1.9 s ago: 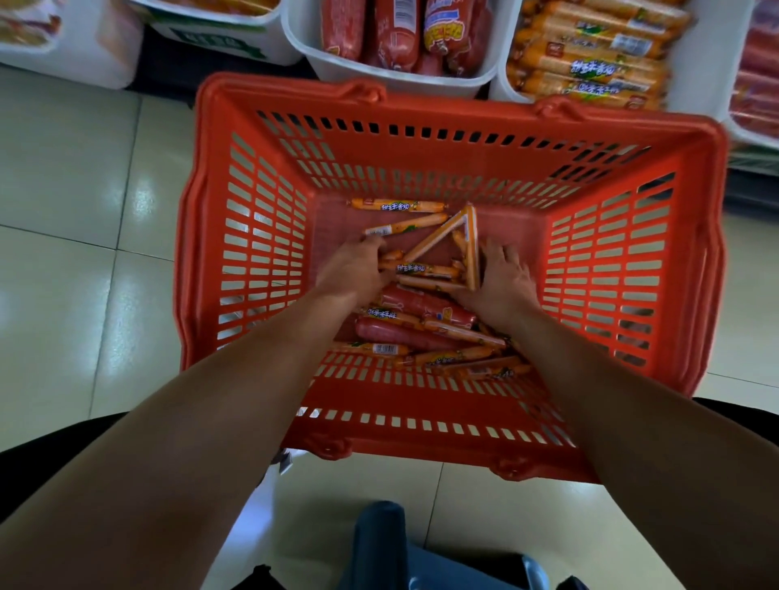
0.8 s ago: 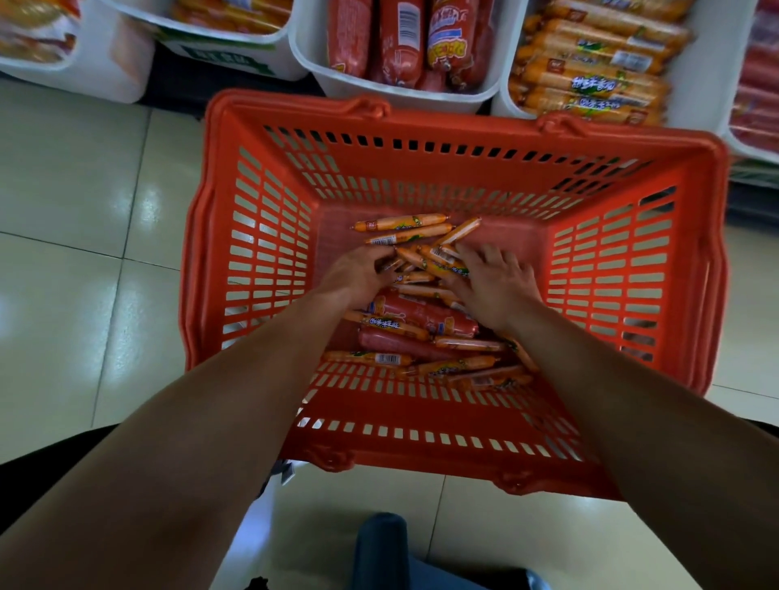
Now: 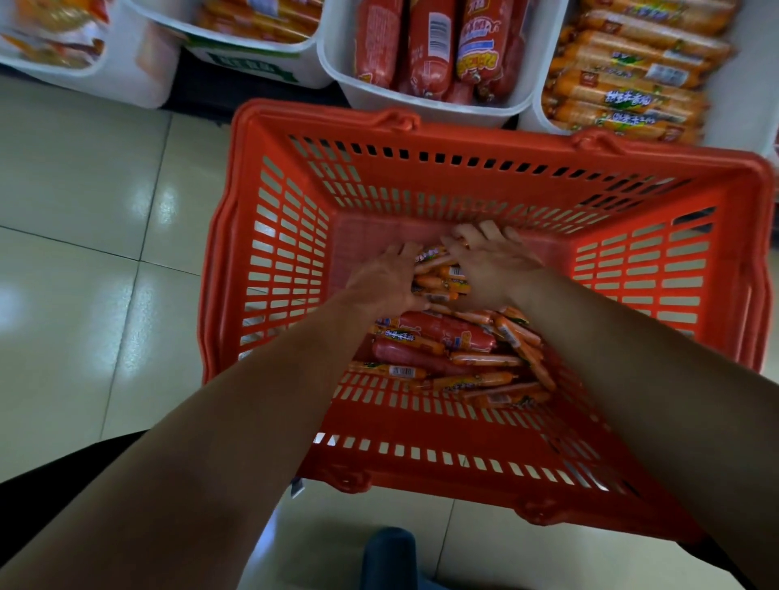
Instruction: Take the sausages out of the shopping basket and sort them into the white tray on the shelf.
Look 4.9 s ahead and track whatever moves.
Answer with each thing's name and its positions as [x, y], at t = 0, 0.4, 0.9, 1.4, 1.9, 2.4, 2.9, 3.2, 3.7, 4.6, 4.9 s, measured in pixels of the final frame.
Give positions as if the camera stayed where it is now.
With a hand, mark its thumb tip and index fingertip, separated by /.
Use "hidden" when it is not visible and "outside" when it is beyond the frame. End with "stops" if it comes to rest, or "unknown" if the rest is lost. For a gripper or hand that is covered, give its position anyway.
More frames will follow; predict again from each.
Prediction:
bunch of thin orange sausages: [426, 270] [439, 281] [457, 276] [418, 269] [420, 265] [428, 273] [415, 282] [395, 272] [372, 259] outside outside
bunch of thin orange sausages: [455, 277] [478, 292] [490, 299] [477, 290] [457, 296] [462, 304] [477, 305] [467, 302] [505, 282] outside outside
left hand: [429, 306]/[418, 247] [439, 314]/[428, 263] [461, 312]/[449, 266] [405, 296]/[402, 262] [430, 279]/[407, 253] [424, 322]/[411, 277] [406, 320]/[403, 289] [397, 305]/[390, 285] [384, 282]/[371, 255] outside outside
right hand: [442, 308]/[444, 233] [460, 328]/[479, 259] [474, 336]/[506, 278] [474, 317]/[479, 267] [462, 327]/[471, 277] [466, 329]/[477, 297] [476, 332]/[487, 294] [474, 329]/[483, 286] [491, 320]/[504, 265] outside outside

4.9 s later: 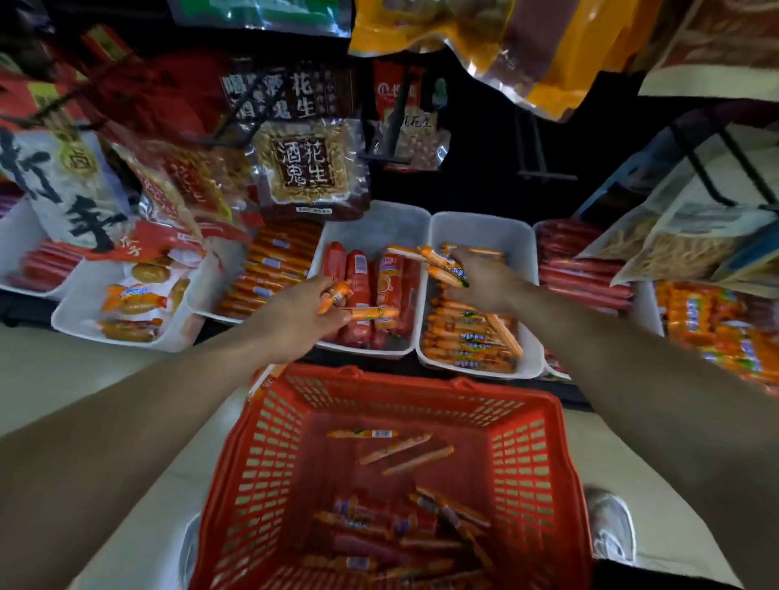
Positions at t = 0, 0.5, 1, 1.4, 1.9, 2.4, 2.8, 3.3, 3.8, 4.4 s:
bunch of thin orange sausages: [337, 303] [343, 313] [383, 317] [384, 310] [503, 324] [462, 325] hidden hidden hidden hidden
bunch of thin orange sausages: [448, 269] [460, 320] [478, 318] [475, 323] hidden hidden hidden hidden hidden hidden
left hand: [351, 311]/[343, 309] [360, 315]/[349, 310] [409, 321]/[400, 317] [413, 321]/[392, 299] [514, 347]/[513, 310] [432, 315]/[435, 303] [389, 304]/[390, 295] [382, 303]/[383, 294] [455, 313]/[453, 295] [492, 315]/[466, 282]
right hand: [446, 294]/[449, 259] [467, 348]/[473, 325] [428, 348]/[416, 332] [486, 348]/[479, 338] [568, 325]/[557, 323] [474, 330]/[466, 306] [439, 331]/[440, 315] [438, 316]/[436, 303] [519, 324]/[513, 303] [526, 325]/[526, 300]

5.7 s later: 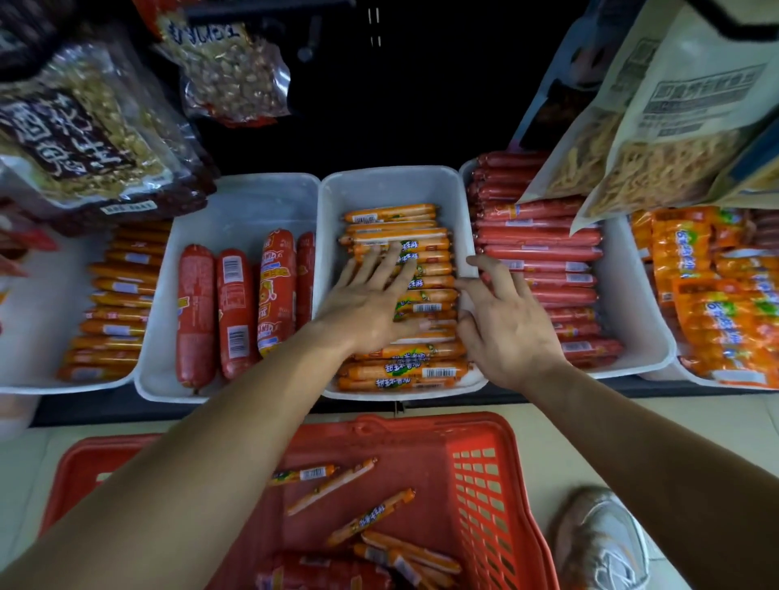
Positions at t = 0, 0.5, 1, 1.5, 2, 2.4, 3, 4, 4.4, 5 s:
thick red sausage: [323, 574] [323, 574] [323, 574] [324, 582] outside [219, 562] [216, 572] outside [4, 423] [188, 303]
thick red sausage: outside outside outside outside outside outside outside [226, 465] [217, 297] [205, 312]
left hand: [429, 316]/[414, 252] [373, 318]/[359, 251] outside/[231, 553] outside/[313, 555] outside outside/[199, 564] outside/[196, 579] outside [3, 462]/outside [191, 335]/[157, 311]
right hand: [463, 313]/[457, 282] [451, 318]/[449, 268] [351, 583]/[346, 498] outside/[337, 559] outside/[340, 566] outside outside/[356, 576] [237, 497]/[302, 444] [222, 323]/[273, 299] [215, 352]/[251, 299]

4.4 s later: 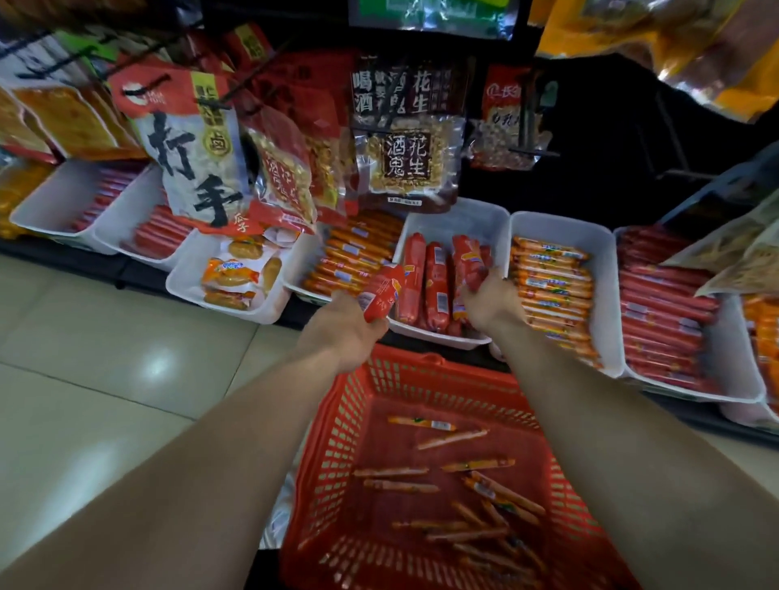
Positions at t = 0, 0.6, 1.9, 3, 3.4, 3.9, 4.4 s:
thick red sausage: [375, 299] [428, 267] [439, 331] stops
thick red sausage: [471, 268] [451, 279] [443, 279] stops
bunch of thin orange sausages: [399, 483] [399, 483] [417, 488] [422, 487] [419, 479] [409, 454] [408, 456]
bunch of thin orange sausages: [493, 517] [493, 517] [485, 511] [479, 497] [466, 491] [449, 450] [452, 466]
left hand: [385, 317]/[356, 311] [427, 288]/[403, 268] [424, 531]/[406, 453] [426, 528]/[422, 453] [395, 475]/[400, 447] [398, 485]/[397, 437] [401, 489]/[398, 437]
right hand: [464, 284]/[488, 280] [449, 301]/[470, 277] [490, 564]/[504, 464] [494, 554]/[495, 462] [487, 538]/[477, 459] [472, 475]/[456, 413] [462, 509]/[466, 443]

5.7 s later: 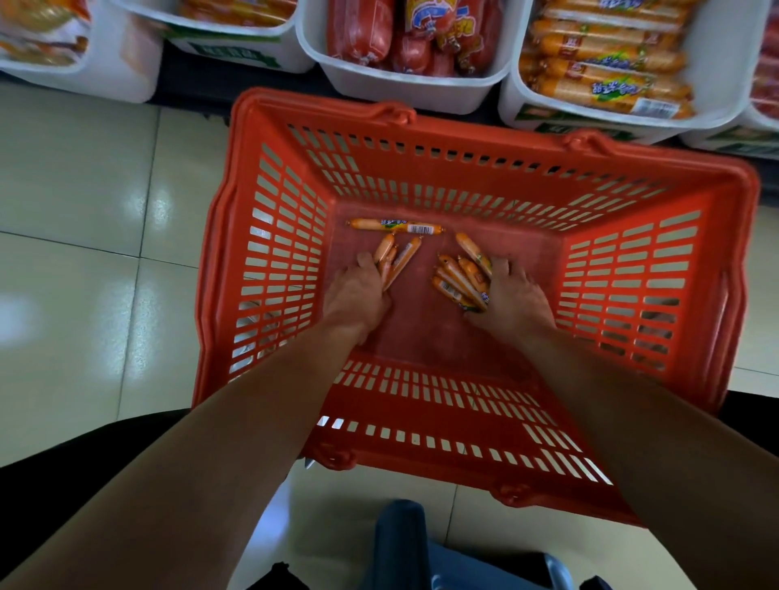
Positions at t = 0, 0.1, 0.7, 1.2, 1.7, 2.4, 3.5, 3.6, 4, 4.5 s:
bunch of thin orange sausages: [388, 265] [386, 263] [391, 277] [386, 241] outside outside outside outside outside outside
bunch of thin orange sausages: [464, 279] [463, 278] [467, 275] [565, 189] outside outside [624, 46] stops
left hand: [386, 296]/[364, 265] [388, 292]/[365, 264] [402, 299]/[395, 279] [415, 283]/[400, 231] outside [444, 23]/outside outside outside [667, 23]/outside [686, 27]/outside
right hand: [465, 317]/[493, 264] [462, 316]/[491, 274] [457, 314]/[477, 279] [551, 273]/[600, 222] outside [605, 40]/outside [728, 39]/outside [738, 30]/outside [755, 22]/outside [755, 21]/outside

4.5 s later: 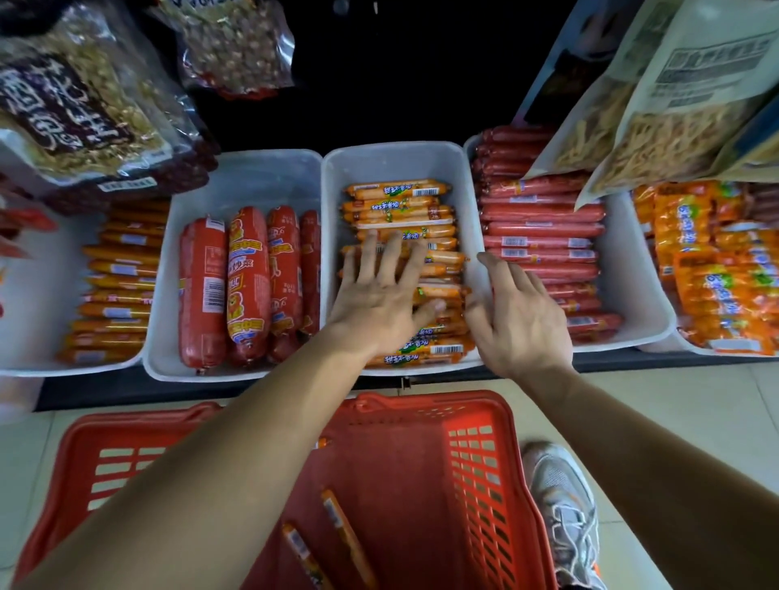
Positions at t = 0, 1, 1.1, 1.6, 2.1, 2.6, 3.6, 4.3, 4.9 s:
bunch of thin orange sausages: [411, 262] [418, 242] [423, 239] [394, 258] stops
pair of thin orange sausages: [307, 556] [307, 556] [307, 556] [307, 556] [307, 556] [307, 556] [289, 463] [315, 525] [354, 545]
thin orange sausage: [348, 536] [348, 536] [348, 536] [348, 536] [348, 536] [348, 536] [393, 463] [384, 493] [405, 501]
left hand: [441, 294]/[421, 237] [419, 225]/[413, 188] [417, 224]/[400, 185] [420, 252]/[417, 211] [246, 402]/[240, 333] outside/[224, 561] [276, 489]/[267, 463] [291, 548]/[285, 516] [343, 577]/[328, 528]
right hand: [475, 295]/[483, 256] [472, 299]/[479, 260] [472, 300]/[479, 260] [473, 300]/[479, 261] [377, 301]/[413, 225] [306, 550]/[330, 476] [394, 488]/[404, 466] [384, 510]/[393, 494] [405, 523]/[417, 500]

